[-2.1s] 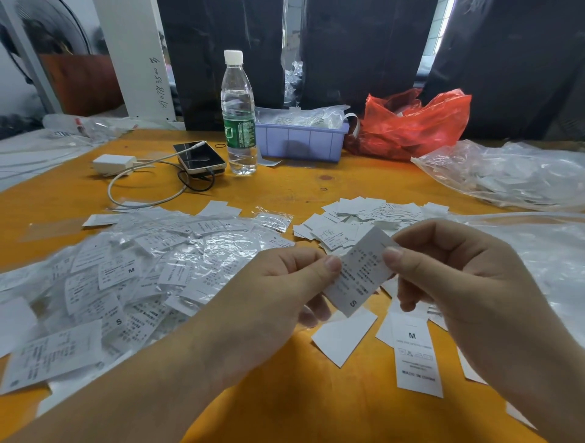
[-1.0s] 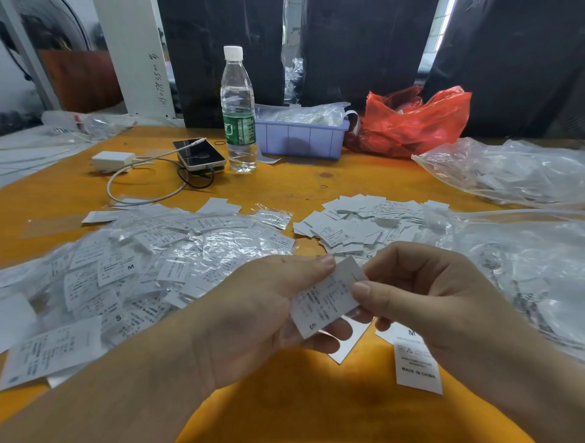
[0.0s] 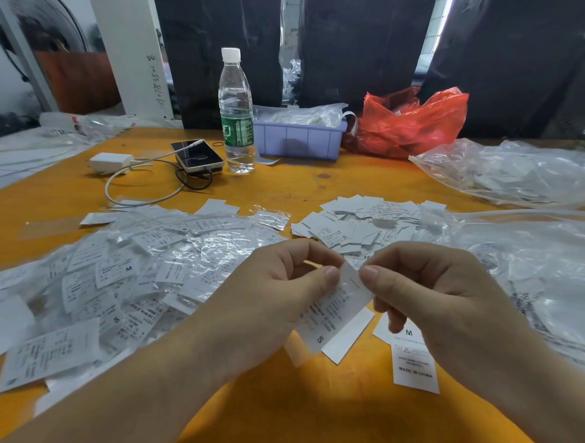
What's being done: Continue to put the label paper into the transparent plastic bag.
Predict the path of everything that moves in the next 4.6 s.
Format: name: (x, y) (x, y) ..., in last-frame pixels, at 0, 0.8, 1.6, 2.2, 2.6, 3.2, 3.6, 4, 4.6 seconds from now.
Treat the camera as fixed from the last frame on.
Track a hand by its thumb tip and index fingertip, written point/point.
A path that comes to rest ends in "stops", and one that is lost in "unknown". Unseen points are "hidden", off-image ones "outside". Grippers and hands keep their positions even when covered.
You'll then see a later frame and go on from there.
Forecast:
white S label in a clear sleeve: (331, 309) (319, 309) (272, 315) hidden hidden hidden hidden hidden hidden
white S label paper: (346, 335) (346, 335) (346, 335) (348, 321) (362, 319) (388, 289) (382, 290) (475, 322) outside
left hand: (340, 272)/(352, 270) (335, 265)/(353, 261) (297, 259)/(299, 266) (366, 330)/(343, 306) (350, 314)/(341, 316) (386, 310)/(373, 268) (355, 291)/(361, 292) (406, 318)/(399, 325) (583, 341)/(577, 328)
right hand: (367, 276)/(354, 288) (334, 313)/(337, 303) (351, 308)/(340, 304) (345, 308)/(341, 297) (345, 312)/(341, 295) (358, 302)/(369, 322) (378, 285)/(392, 303) (432, 281)/(439, 296) outside

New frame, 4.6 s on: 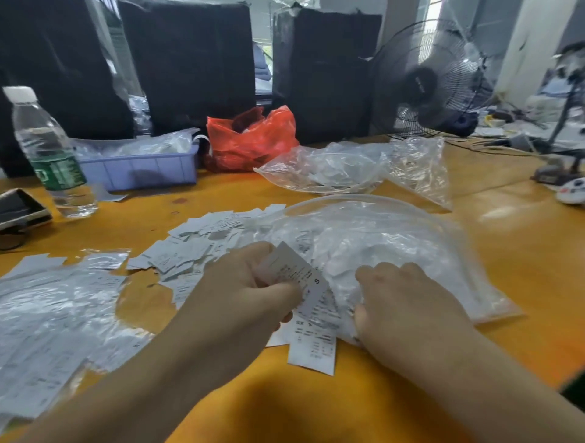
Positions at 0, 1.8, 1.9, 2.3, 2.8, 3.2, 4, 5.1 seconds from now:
white S label paper: (294, 277) hidden (138, 308) (136, 305) (142, 306) (132, 304) (90, 283) (69, 276)
small transparent plastic bag: hidden hidden hidden hidden hidden (212, 232) (145, 339) (142, 315)
right hand: (353, 295)/(353, 283) (291, 270)/(305, 253) (268, 283)/(296, 259) (218, 239)/(287, 251) (210, 239)/(257, 241) (226, 229)/(232, 238) (149, 355)/(144, 295) (143, 313)/(143, 323)

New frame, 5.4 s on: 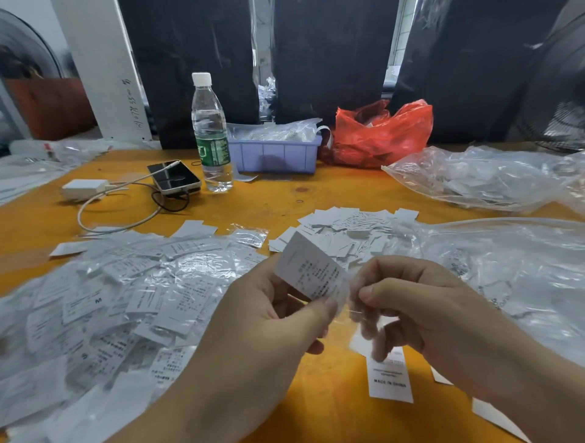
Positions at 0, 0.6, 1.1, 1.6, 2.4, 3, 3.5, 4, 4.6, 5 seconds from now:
white S label paper: (312, 271) (290, 252) (301, 265) (312, 279) (312, 292) (320, 297) (319, 300) (327, 314) (332, 324) (336, 327)
small transparent plastic bag: (347, 315) (347, 341) (344, 335) (363, 333) (353, 331) (355, 333) (353, 334) (352, 337) (353, 343) (352, 343)
left hand: (344, 308)/(344, 270) (307, 278)/(314, 247) (320, 286)/(330, 257) (327, 308)/(343, 291) (338, 325)/(342, 294) (348, 315)/(352, 295) (347, 307)/(353, 298) (323, 288)/(326, 316) (325, 293)/(339, 316) (327, 290)/(347, 316)
right hand: (362, 308)/(353, 312) (340, 331)/(327, 295) (348, 333)/(328, 283) (359, 322)/(332, 271) (347, 324)/(341, 333) (348, 316)/(342, 325) (346, 319)/(342, 324) (335, 318)/(337, 328) (345, 321)/(328, 326) (343, 321)/(331, 329)

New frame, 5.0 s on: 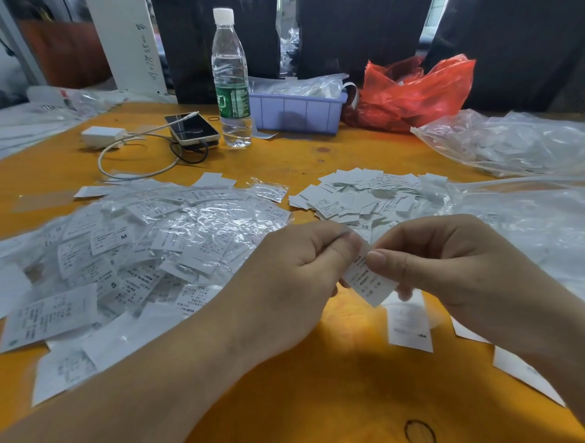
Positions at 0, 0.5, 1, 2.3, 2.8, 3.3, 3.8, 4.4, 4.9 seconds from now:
white S label paper: (366, 271) (346, 240) (359, 244) (393, 268) (363, 228) (334, 203) (244, 266) (216, 261) (216, 261)
small transparent plastic bag: (381, 288) (369, 262) (367, 253) (393, 268) (363, 228) (334, 203) (244, 266) (216, 261) (216, 261)
white XS label paper: hidden hidden hidden hidden hidden (357, 244) (357, 244) (357, 244) (350, 268)
left hand: (359, 234)/(376, 263) (357, 247)/(372, 249) (337, 204)/(354, 228) (360, 240)/(360, 264) (331, 208)/(336, 229) (323, 204)/(331, 208) (244, 236)/(249, 230) (379, 312)/(369, 264) (368, 299)/(371, 249)
right hand: (376, 263)/(359, 274) (366, 265)/(358, 266) (379, 255)/(371, 273) (379, 264)/(368, 271) (387, 255)/(360, 255) (368, 255)/(367, 253) (389, 264)/(366, 261) (355, 267)/(340, 237) (354, 286)/(342, 230)

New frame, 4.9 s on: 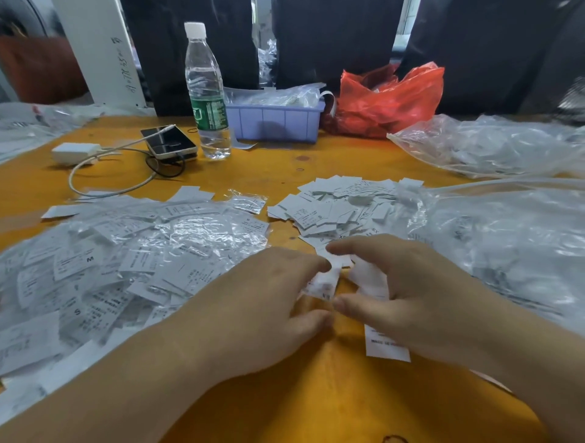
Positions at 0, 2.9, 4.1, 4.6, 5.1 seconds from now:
white XS label paper: (323, 280) (478, 279) (328, 239) (311, 262) (331, 259)
small transparent plastic bag: hidden hidden (373, 259) (357, 265) (366, 263)
left hand: (343, 310)/(346, 258) (441, 286)/(473, 286) (315, 245)/(321, 205) (314, 246)/(332, 259) (357, 266)/(367, 263)
right hand: (329, 298)/(316, 241) (506, 264)/(460, 249) (374, 256)/(362, 231) (365, 267)/(337, 242) (378, 268)/(339, 233)

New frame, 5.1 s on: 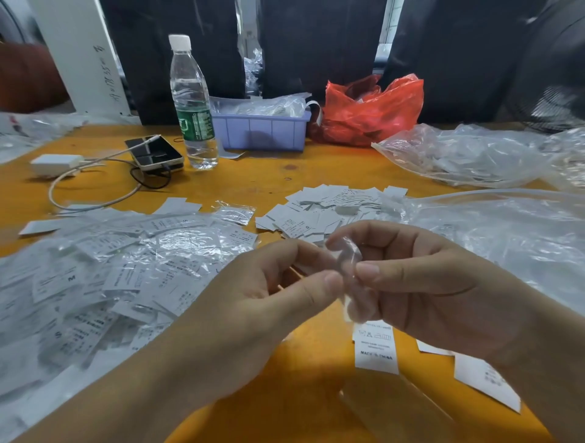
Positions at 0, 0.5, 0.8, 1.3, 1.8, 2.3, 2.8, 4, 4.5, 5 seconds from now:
white XS label paper: (315, 279) (314, 302) (315, 282) (312, 254) (292, 240) (291, 241) (295, 244) (290, 262) (298, 273) (300, 275)
small transparent plastic bag: (350, 279) (339, 283) (347, 275) (344, 256) (355, 248) (354, 248) (349, 272) (345, 265) (341, 268) (338, 274)
left hand: (341, 284)/(352, 278) (326, 274)/(316, 299) (318, 265)/(320, 279) (309, 250)/(312, 243) (301, 246)/(290, 199) (299, 246)/(290, 200) (307, 254)/(297, 200) (308, 269)/(290, 248) (321, 271)/(321, 265) (326, 274)/(321, 271)
right hand: (362, 284)/(324, 249) (348, 291)/(329, 272) (349, 285)/(368, 292) (356, 270)/(352, 279) (359, 255)/(368, 270) (362, 255)/(381, 274) (348, 283)/(364, 297) (340, 288)/(340, 288) (332, 290)/(334, 295) (325, 288)/(332, 295)

